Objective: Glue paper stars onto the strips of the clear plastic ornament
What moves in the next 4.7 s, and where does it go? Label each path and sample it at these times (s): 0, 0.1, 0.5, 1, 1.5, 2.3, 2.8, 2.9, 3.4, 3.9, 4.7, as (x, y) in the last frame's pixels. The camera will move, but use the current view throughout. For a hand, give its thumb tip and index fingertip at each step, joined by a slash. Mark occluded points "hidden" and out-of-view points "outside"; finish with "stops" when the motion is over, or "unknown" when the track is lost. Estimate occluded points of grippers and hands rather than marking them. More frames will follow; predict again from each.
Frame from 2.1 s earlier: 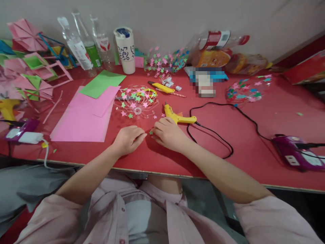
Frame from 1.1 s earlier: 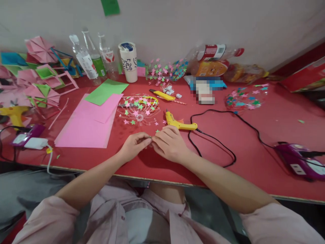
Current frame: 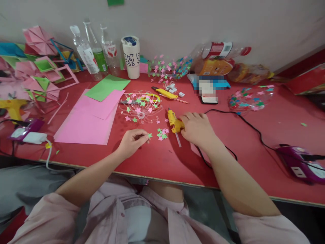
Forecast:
yellow hot glue gun: (176, 124) (175, 123) (187, 119) (168, 144) (166, 144) (167, 144) (167, 144) (166, 145) (180, 116) (175, 114) (175, 114)
green paper star: (150, 136) (150, 136) (144, 132) (140, 128) (139, 127) (139, 127) (139, 128) (141, 130) (149, 137) (149, 136) (156, 130)
left hand: (148, 136)/(148, 141) (148, 136)/(148, 141) (141, 133)/(143, 137) (136, 129)/(138, 135) (136, 129)/(139, 135) (136, 129)/(139, 134) (136, 131)/(139, 135) (136, 134)/(140, 137) (146, 137)/(146, 144) (147, 136)/(147, 141) (141, 131)/(144, 126)
right hand: (183, 125)/(179, 120) (185, 126)/(181, 122) (178, 122)/(182, 118) (159, 151)/(166, 146) (158, 149)/(169, 147) (158, 148)/(170, 147) (158, 147)/(169, 146) (158, 148)/(169, 147) (184, 121)/(180, 116) (158, 134)/(155, 136) (156, 129)/(156, 131)

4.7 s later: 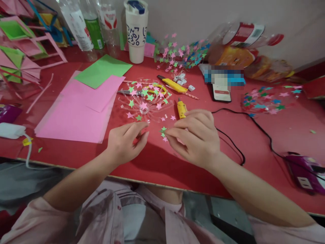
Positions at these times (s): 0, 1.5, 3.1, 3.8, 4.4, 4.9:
green paper star: (165, 133) (151, 124) (149, 122) (148, 119) (143, 122) (143, 122)
left hand: (146, 133)/(149, 127) (148, 126)/(151, 122) (145, 120)/(147, 123) (146, 117)/(148, 118) (139, 117)/(143, 111) (128, 113)/(131, 106)
right hand: (166, 132)/(167, 136) (155, 120)/(155, 124) (156, 122)/(153, 124) (158, 121)/(154, 121) (160, 118)/(157, 117) (144, 120)/(144, 117)

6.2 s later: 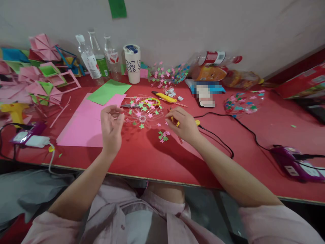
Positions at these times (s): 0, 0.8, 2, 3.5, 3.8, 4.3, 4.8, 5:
left hand: (121, 115)/(116, 108) (159, 142)/(157, 146) (157, 143)/(160, 142) (159, 142)/(151, 147) (159, 142)/(153, 146) (163, 138)/(161, 144) (158, 137)/(157, 143) (157, 140)/(156, 145)
right hand: (167, 118)/(166, 119) (162, 132)/(164, 134) (165, 129)/(166, 133) (169, 133)/(172, 134) (167, 133)/(169, 133) (167, 134)/(166, 137) (179, 126)/(175, 119) (187, 125)/(183, 120)

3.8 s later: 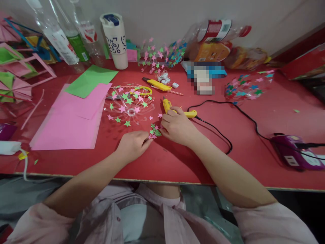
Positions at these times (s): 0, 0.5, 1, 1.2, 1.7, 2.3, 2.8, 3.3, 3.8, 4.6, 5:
yellow hot glue gun: (173, 110) (173, 110) (173, 110) (172, 113) (182, 110) (167, 137) (166, 136) (166, 136) (165, 136) (177, 104) (170, 111)
pink paper star: (152, 137) (154, 135) (150, 133) (150, 136) (129, 122) (129, 122) (129, 121) (130, 121) (130, 121) (146, 131) (145, 130)
left hand: (150, 138)/(144, 143) (153, 134)/(152, 140) (148, 134)/(147, 140) (147, 137)/(146, 143) (127, 125)/(131, 127) (128, 125)/(130, 129) (128, 125)/(130, 129) (128, 124)/(130, 130) (128, 125)/(130, 129) (144, 133)/(144, 139) (144, 131)/(144, 137)
right hand: (159, 127)/(162, 126) (158, 130)/(158, 132) (173, 118)/(168, 111) (183, 116)/(178, 111) (172, 113)/(175, 109) (155, 143)/(163, 141) (154, 142)/(165, 141) (154, 142)/(164, 142) (155, 142)/(167, 143) (175, 113)/(175, 108) (179, 110)/(173, 104)

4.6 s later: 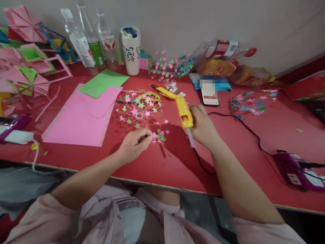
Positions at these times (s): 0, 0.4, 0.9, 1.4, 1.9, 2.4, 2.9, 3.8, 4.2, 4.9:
yellow hot glue gun: (185, 113) (177, 118) (173, 112) stops
pink paper star: (154, 135) (153, 134) (154, 138) (159, 131) (152, 130) (150, 130) (149, 129) (149, 126) stops
left hand: (152, 137)/(151, 142) (151, 135)/(151, 140) (151, 138)/(150, 143) (143, 132)/(144, 128) (146, 127)/(146, 125) (144, 129)/(147, 126) (147, 131)/(147, 128) (146, 128)/(148, 126) (146, 128)/(147, 127) (146, 125)/(147, 126)
right hand: (182, 121)/(182, 116) (185, 119)/(180, 112) (158, 137)/(156, 138) (161, 131)/(160, 134) (153, 130)/(153, 133) (152, 128)/(152, 132) (152, 126)/(152, 131) (153, 125)/(151, 126) stops

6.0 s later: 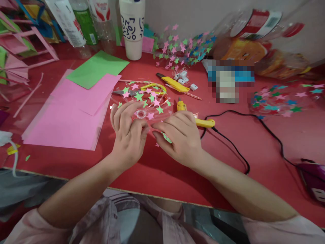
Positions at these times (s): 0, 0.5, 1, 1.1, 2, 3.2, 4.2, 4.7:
pink paper star: (151, 127) (151, 128) (149, 128) (149, 127) (150, 127) (147, 137) stops
left hand: (145, 126)/(149, 129) (145, 129)/(150, 129) (146, 131)/(149, 130) (145, 130)/(149, 129) (148, 130)/(150, 128) (144, 136)/(146, 125) (108, 100)/(107, 91) (105, 89)/(100, 85)
right hand: (154, 131)/(152, 129) (155, 128)/(155, 133) (153, 129)/(152, 130) (153, 129)/(151, 130) (154, 128)/(153, 128) (158, 128)/(155, 126) (187, 116)/(180, 111) (173, 132)/(171, 131)

